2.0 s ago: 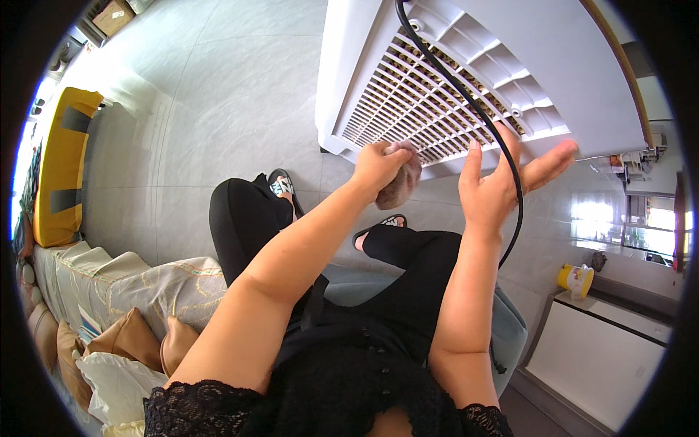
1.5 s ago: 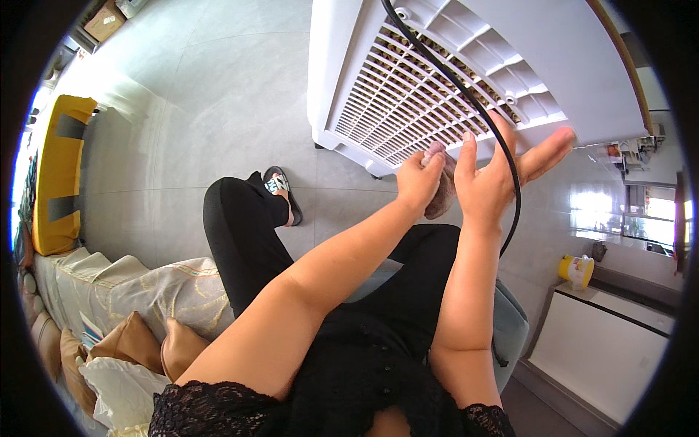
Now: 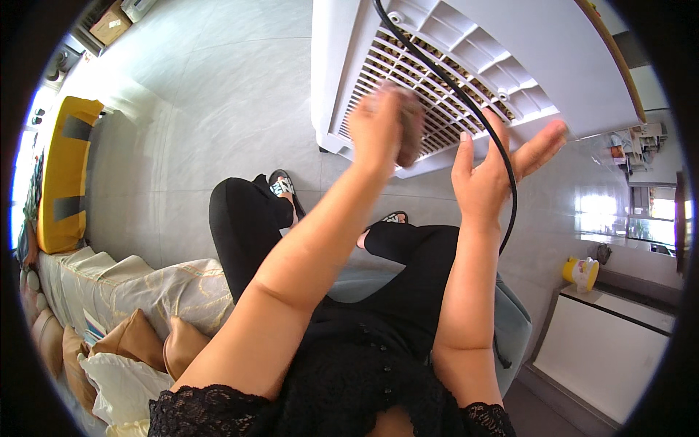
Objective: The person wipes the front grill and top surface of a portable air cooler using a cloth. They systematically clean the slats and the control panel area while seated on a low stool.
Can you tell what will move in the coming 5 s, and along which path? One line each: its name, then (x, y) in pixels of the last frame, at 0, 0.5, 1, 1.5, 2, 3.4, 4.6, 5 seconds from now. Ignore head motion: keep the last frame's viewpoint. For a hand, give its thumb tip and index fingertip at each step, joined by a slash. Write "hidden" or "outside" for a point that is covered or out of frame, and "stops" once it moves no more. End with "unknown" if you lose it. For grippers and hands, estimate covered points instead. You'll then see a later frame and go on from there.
brownish-pink cleaning cloth: (406, 125) (353, 91) (392, 116) (386, 107) (381, 97) (373, 57) (388, 89) (362, 148)
black power cord: (502, 151) (504, 155) (494, 146) (489, 145) (485, 138) (484, 161) (484, 145) (479, 145)
left hand: (392, 90)/(406, 98) (342, 62)/(358, 67) (383, 84)/(400, 99) (376, 83)/(387, 89) (368, 66)/(377, 72) (344, 24)/(376, 27) (376, 48)/(381, 66) (364, 111)/(359, 120)
right hand: (471, 134)/(488, 109) (473, 136)/(490, 108) (494, 141)/(496, 115) (501, 148)/(501, 118) (503, 147)/(497, 122) (511, 161)/(513, 152) (503, 152)/(504, 150) (500, 148)/(503, 145)

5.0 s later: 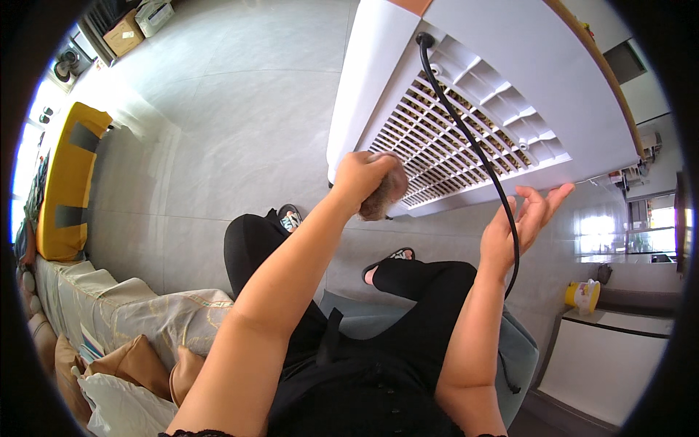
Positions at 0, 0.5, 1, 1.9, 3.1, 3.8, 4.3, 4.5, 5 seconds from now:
brownish-pink cleaning cloth: (386, 189) (446, 219) (451, 210) (456, 201) (464, 186) (467, 188) (469, 185) (460, 187) (463, 181)
black power cord: (500, 190) (492, 185) (489, 193) (492, 199) (489, 200) (488, 213) (486, 223) stops
left hand: (389, 153)/(382, 161) (441, 192)/(435, 199) (442, 184)/(442, 190) (456, 188)/(445, 190) (471, 193)/(462, 188) (474, 191)/(467, 186) (475, 182)/(467, 174) (464, 178)/(453, 170) (464, 172)/(452, 161)

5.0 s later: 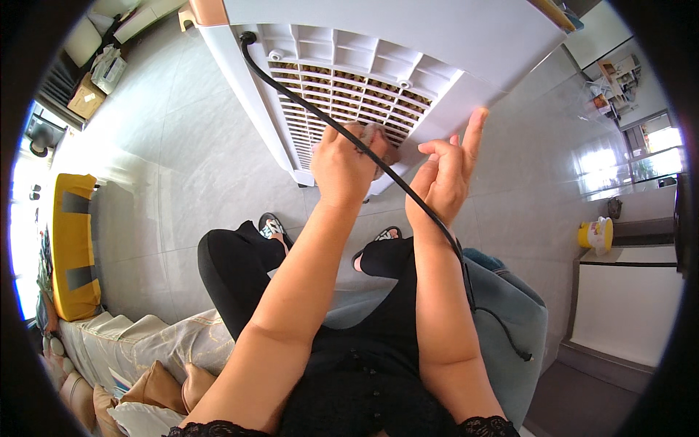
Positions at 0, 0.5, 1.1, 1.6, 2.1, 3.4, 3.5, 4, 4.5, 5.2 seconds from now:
brownish-pink cleaning cloth: (380, 147) (391, 142) (404, 136) (401, 141) (394, 136) (390, 147) (352, 157) (364, 164) (326, 177) (331, 161)
black power cord: (405, 187) (403, 186) (405, 190) (405, 192) (407, 196) (404, 177) (400, 169) (411, 162) (407, 146) (410, 137)
left hand: (378, 138)/(363, 131) (395, 137)/(381, 131) (408, 131)/(393, 121) (392, 119)/(379, 115) (387, 115)/(373, 111) (384, 132)/(370, 135) (337, 141)/(329, 145) (356, 151)/(346, 153) (334, 168)/(325, 172) (305, 145)/(311, 146)

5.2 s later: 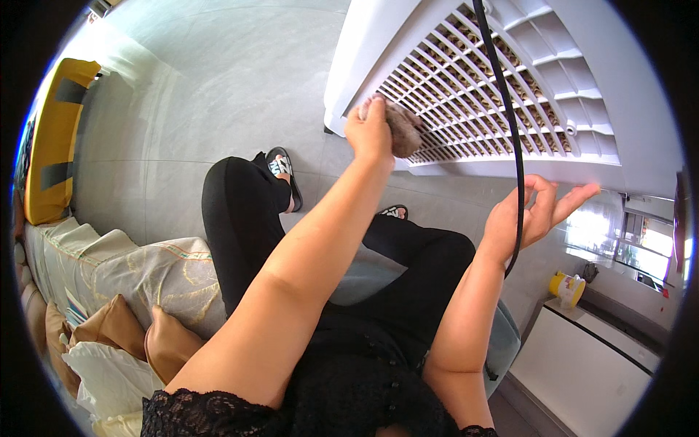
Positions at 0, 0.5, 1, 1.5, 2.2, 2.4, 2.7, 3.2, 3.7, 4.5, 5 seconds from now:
brownish-pink cleaning cloth: (400, 129) (419, 148) (403, 136) (400, 150) (424, 154) (439, 160) (429, 151) (449, 163) (472, 172) (417, 137) (406, 145)
black power cord: (519, 162) (515, 150) (507, 152) (509, 158) (511, 160) (510, 165) (511, 167) (512, 167) (507, 168) (504, 169) (508, 161)
left hand: (380, 99)/(382, 103) (415, 126)/(406, 130) (396, 122)/(382, 120) (391, 130)/(389, 126) (426, 140)/(420, 130) (443, 152)/(433, 146) (425, 134)/(423, 128) (457, 157)/(441, 152) (473, 156)/(462, 153) (410, 104)/(406, 109) (398, 126)/(398, 128)
right hand: (530, 184)/(523, 176) (530, 180)/(521, 174) (523, 183)/(516, 174) (522, 182)/(516, 174) (521, 178)/(513, 174) (520, 173)/(516, 170) (520, 173)/(516, 170) (520, 175)/(513, 173) (518, 173)/(513, 169) (518, 166)/(513, 169) (511, 164)/(513, 160)

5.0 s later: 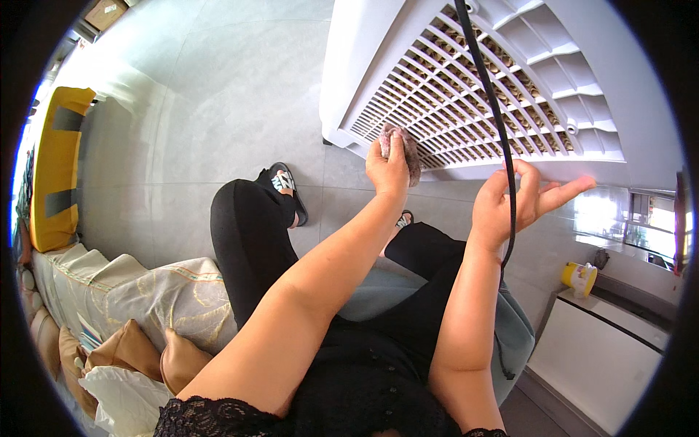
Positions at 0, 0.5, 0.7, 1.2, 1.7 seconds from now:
brownish-pink cleaning cloth: (405, 153) (438, 187) (412, 163) (388, 156) (368, 151)
left hand: (395, 134)/(395, 136) (432, 169)/(423, 166) (408, 141)/(406, 140) (375, 131)/(377, 136) (360, 129)/(359, 128)

